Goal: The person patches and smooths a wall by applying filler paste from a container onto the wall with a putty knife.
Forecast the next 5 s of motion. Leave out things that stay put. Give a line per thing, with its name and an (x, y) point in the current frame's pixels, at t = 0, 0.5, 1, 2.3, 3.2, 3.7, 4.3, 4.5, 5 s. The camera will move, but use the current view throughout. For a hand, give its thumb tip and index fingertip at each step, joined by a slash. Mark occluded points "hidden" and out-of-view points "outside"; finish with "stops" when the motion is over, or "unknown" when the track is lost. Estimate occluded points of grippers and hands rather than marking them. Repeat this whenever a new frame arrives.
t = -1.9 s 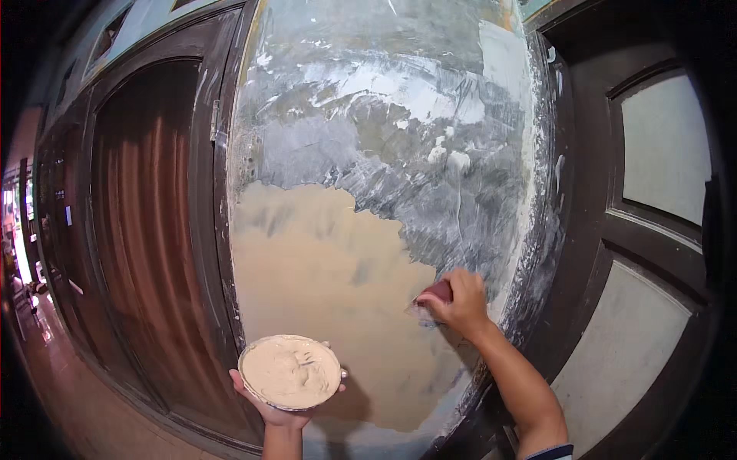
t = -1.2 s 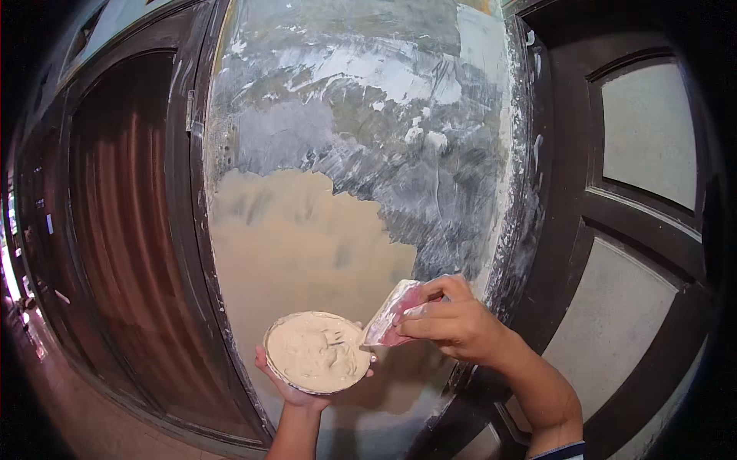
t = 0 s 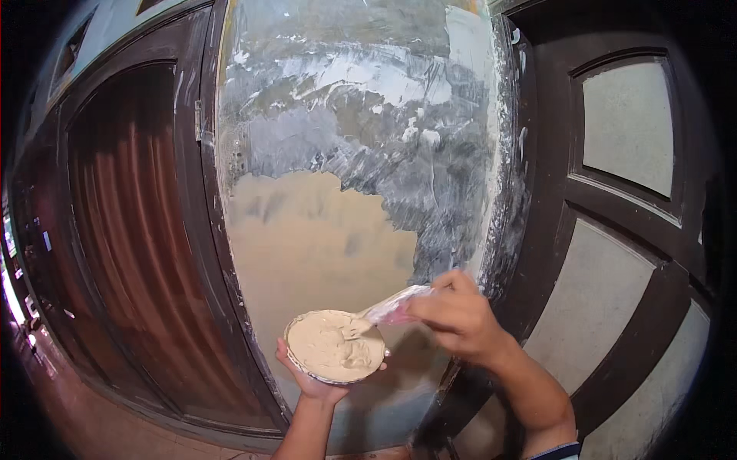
round container of beige filler paste: (335, 346) (337, 347) (343, 348) (327, 362) (322, 361) stops
red plastic putty knife: (395, 308) (433, 266) (435, 245) (432, 231) (425, 255) (416, 256) (444, 225) (431, 262) (438, 226)
left hand: (270, 337)/(336, 310) (273, 348)/(337, 311) (285, 354)/(342, 313) (269, 372)/(321, 326) (267, 374)/(316, 324) stops
right hand: (428, 317)/(410, 310) (432, 261)/(440, 248) (428, 243)/(442, 230) (423, 228)/(441, 217) (418, 248)/(433, 232) (411, 255)/(423, 235) (434, 225)/(452, 215) (424, 257)/(439, 238) (430, 223)/(450, 211)

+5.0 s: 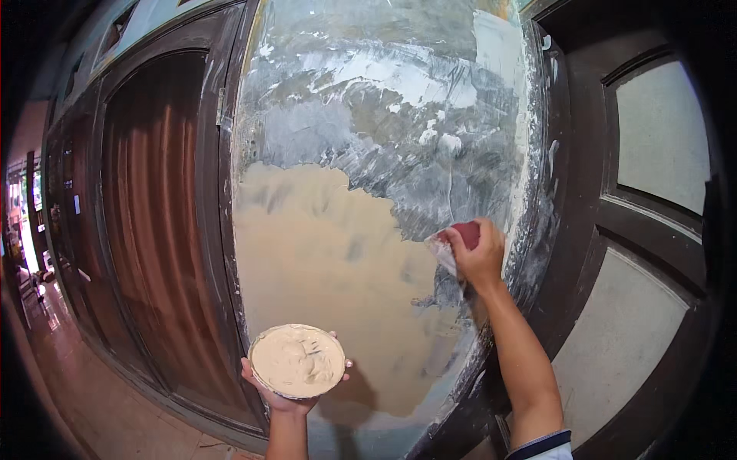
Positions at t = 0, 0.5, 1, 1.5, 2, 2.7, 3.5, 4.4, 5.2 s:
round container of beige filler paste: (297, 361) (295, 362) (290, 366) (292, 365) (295, 366) (307, 358) (291, 383) (306, 386) (279, 373)
red plastic putty knife: (453, 244) (447, 255) (444, 280) (448, 247) (452, 239) (372, 327) (329, 345) (422, 292) (440, 287)
left hand: (235, 360)/(300, 323) (235, 363)/(298, 325) (230, 364)/(295, 327) (229, 361)/(293, 327) (230, 364)/(295, 327) (242, 340)/(317, 321) (226, 348)/(306, 337) (245, 356)/(323, 350) (221, 353)/(291, 338)
right hand: (444, 240)/(467, 229) (442, 244)/(463, 232) (440, 268)/(457, 252) (437, 247)/(459, 232) (442, 234)/(465, 223) (401, 353)/(372, 346) (349, 389)/(322, 376) (444, 301)/(435, 288) (439, 286)/(453, 273)

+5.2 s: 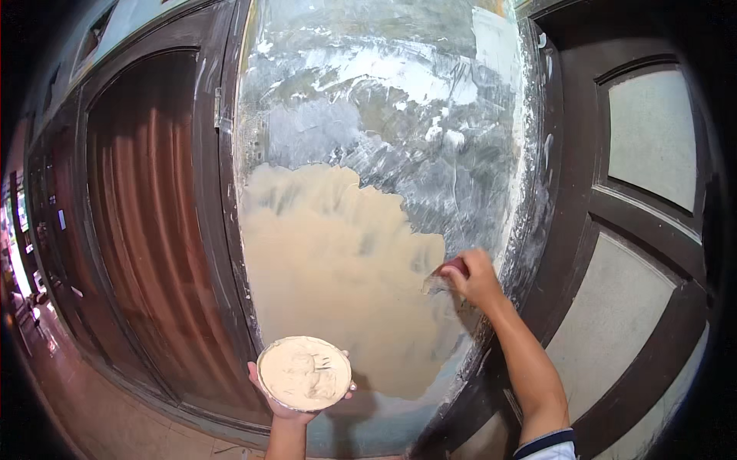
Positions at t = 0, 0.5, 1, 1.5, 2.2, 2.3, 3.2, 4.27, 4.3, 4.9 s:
round container of beige filler paste: (304, 374) (291, 385) (289, 386) (292, 384) (285, 385) (285, 384) (321, 392) (344, 385) (346, 384) (327, 371)
red plastic putty knife: (446, 274) (446, 279) (438, 281) (462, 262) (441, 312) (462, 275) (395, 363) (403, 356) (409, 344) (460, 280)
left hand: (243, 362)/(311, 337) (230, 375)/(297, 349) (228, 378)/(294, 351) (230, 377)/(296, 349) (223, 378)/(287, 348) (225, 377)/(289, 348) (257, 362)/(341, 355) (283, 359)/(360, 350) (282, 359)/(361, 350) (265, 355)/(340, 335)
right hand: (445, 273)/(457, 260) (445, 273)/(457, 261) (439, 282)/(451, 270) (459, 261)/(475, 253) (440, 308)/(451, 296) (451, 289)/(463, 278) (420, 393)/(398, 386) (429, 379)/(411, 371) (442, 359)/(428, 350) (457, 281)/(470, 260)

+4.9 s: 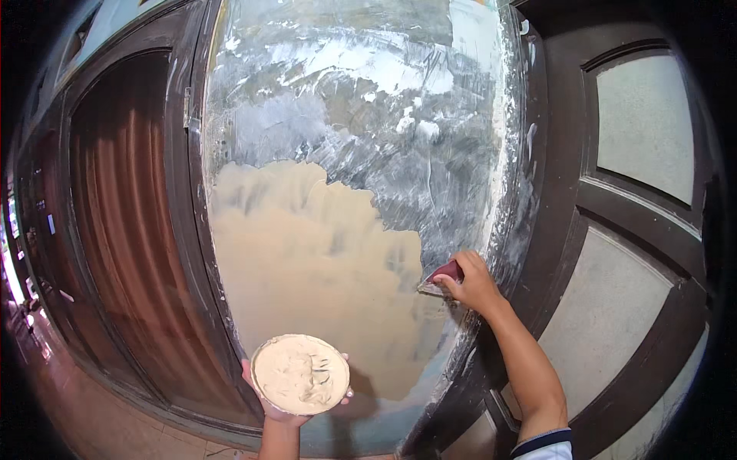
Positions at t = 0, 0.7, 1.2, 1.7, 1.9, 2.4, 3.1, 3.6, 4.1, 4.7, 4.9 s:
round container of beige filler paste: (301, 374) (315, 364) (313, 361) (314, 360) (312, 361) (309, 366) (310, 370) (301, 373) (317, 364) (320, 372) (308, 383)
red plastic putty knife: (441, 278) (439, 269) (435, 276) (445, 253) (435, 268) (451, 249) (451, 246) (432, 278) (417, 270) (381, 327) (367, 334)
left hand: (238, 357)/(312, 337) (253, 352)/(325, 331) (254, 349)/(326, 327) (257, 347)/(325, 327) (255, 349)/(322, 328) (251, 353)/(317, 332) (250, 358)/(319, 336) (243, 361)/(308, 338) (260, 348)/(329, 329) (252, 342)/(340, 333) (241, 346)/(330, 338)
right hand: (438, 279)/(451, 258) (433, 272)/(449, 253) (429, 274)/(445, 253) (435, 256)/(455, 240) (428, 272)/(445, 252) (443, 244)/(465, 230) (440, 245)/(464, 234) (427, 269)/(446, 249) (431, 272)/(436, 261) (399, 364)/(382, 358) (389, 375)/(369, 370)

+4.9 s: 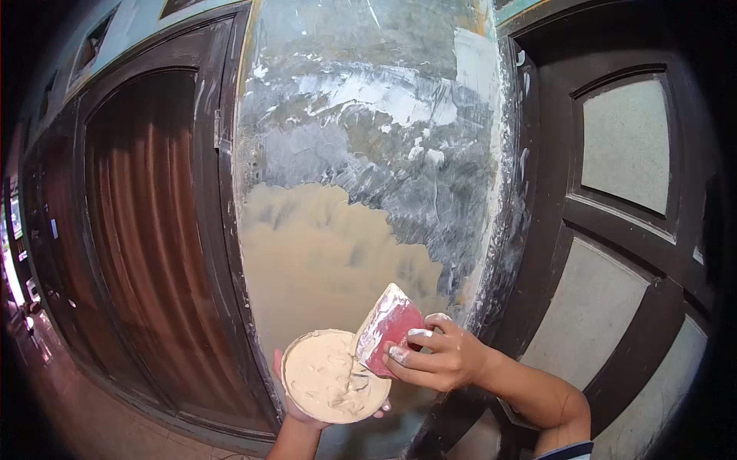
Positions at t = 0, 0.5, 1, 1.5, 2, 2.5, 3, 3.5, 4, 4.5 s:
round container of beige filler paste: (335, 376) (325, 397) (327, 382) (312, 365) (302, 365) (276, 376) (258, 383) (253, 389) (280, 380) (315, 392)
red plastic putty knife: (387, 330) (370, 353) (397, 308) (380, 254) (382, 232) (366, 261) (377, 238) (395, 234) (345, 344) (361, 347)
left hand: (273, 346)/(354, 335) (259, 362)/(343, 354) (260, 352)/(351, 343) (250, 347)/(327, 327) (241, 350)/(313, 328) (220, 363)/(287, 341) (202, 368)/(269, 348) (197, 369)/(269, 354) (217, 356)/(295, 345) (246, 363)/(320, 346)
right hand: (406, 365)/(390, 360) (391, 384)/(377, 377) (419, 313)/(414, 302) (381, 249)/(394, 235) (377, 232)/(392, 220) (368, 247)/(384, 234) (372, 243)/(390, 231) (396, 228)/(407, 222) (367, 375)/(349, 365) (377, 384)/(358, 377)

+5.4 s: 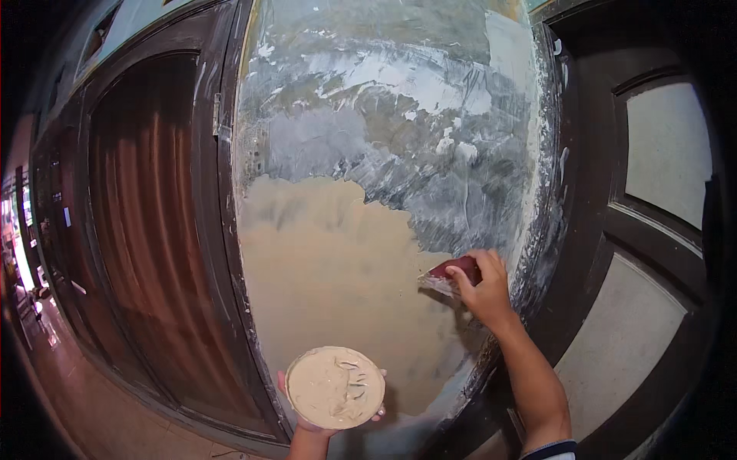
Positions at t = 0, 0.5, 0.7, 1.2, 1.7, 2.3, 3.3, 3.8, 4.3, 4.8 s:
round container of beige filler paste: (335, 388) (340, 382) (340, 384) (333, 382) (330, 388) (327, 392) (324, 396) (327, 397) (326, 403) (357, 401)
red plastic putty knife: (448, 276) (436, 270) (448, 246) (425, 276) (445, 267) (457, 269) (422, 334) (438, 313) (479, 280) (400, 387)
left hand: (273, 368)/(351, 351) (279, 369)/(354, 348) (279, 368)/(353, 348) (274, 370)/(345, 348) (267, 376)/(339, 353) (267, 379)/(338, 357) (265, 382)/(337, 362) (266, 382)/(339, 364) (268, 388)/(341, 372) (311, 379)/(370, 375)
right hand: (450, 272)/(462, 258) (438, 261)/(452, 244) (443, 248)/(459, 233) (429, 261)/(444, 245) (440, 268)/(455, 254) (449, 265)/(466, 256) (429, 321)/(443, 313) (443, 307)/(456, 298) (464, 285)/(476, 278) (395, 366)/(391, 368)

